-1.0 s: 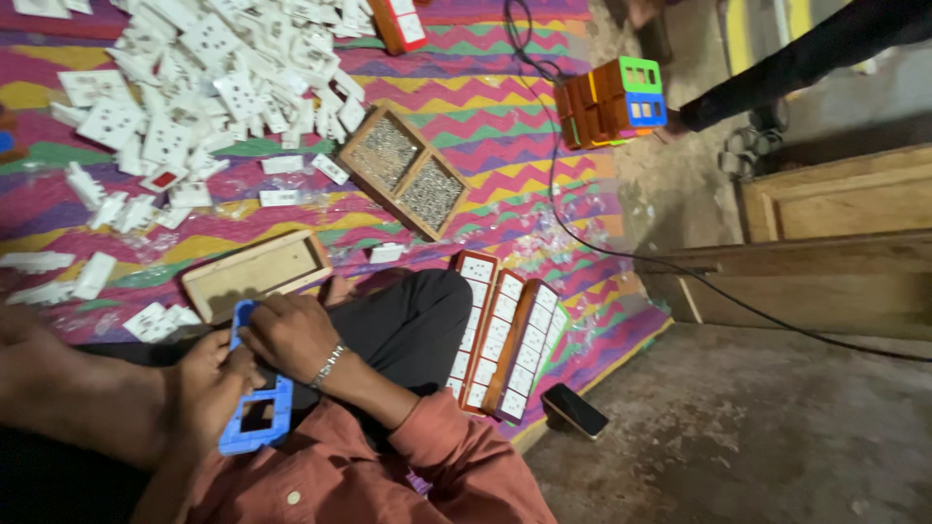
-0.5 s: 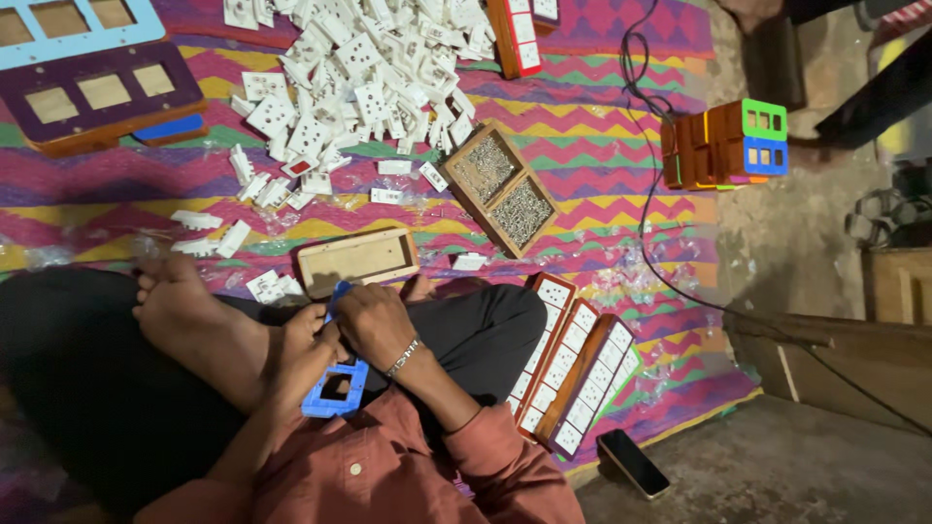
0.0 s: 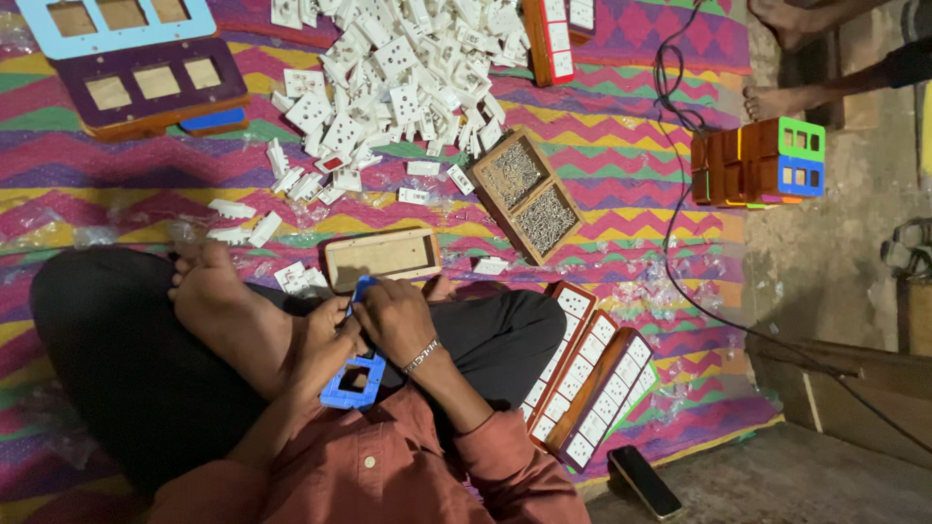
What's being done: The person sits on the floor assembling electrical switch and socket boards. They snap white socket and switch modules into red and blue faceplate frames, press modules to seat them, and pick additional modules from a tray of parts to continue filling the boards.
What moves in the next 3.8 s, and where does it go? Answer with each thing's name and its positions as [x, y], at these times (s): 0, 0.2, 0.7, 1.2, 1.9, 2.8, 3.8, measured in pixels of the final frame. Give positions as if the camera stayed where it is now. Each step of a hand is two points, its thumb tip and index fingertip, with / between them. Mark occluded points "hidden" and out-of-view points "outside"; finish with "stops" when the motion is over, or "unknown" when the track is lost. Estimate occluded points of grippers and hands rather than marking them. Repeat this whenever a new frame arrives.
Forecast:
blue faceplate with white socket: [357, 349] [357, 347] [358, 340] [364, 280] [392, 304] [373, 309] [346, 338]
left hand: [361, 315]/[366, 308] [360, 317]/[366, 306] [359, 308]/[363, 298] [401, 299]/[401, 276] [411, 302]/[399, 281] [383, 292]/[376, 275] [349, 317]/[356, 305]
right hand: [359, 308]/[368, 300] [363, 314]/[366, 303] [388, 285]/[384, 285] [428, 281]/[409, 278] [422, 283]/[409, 281] [397, 282]/[401, 286] [567, 206]/[562, 204]

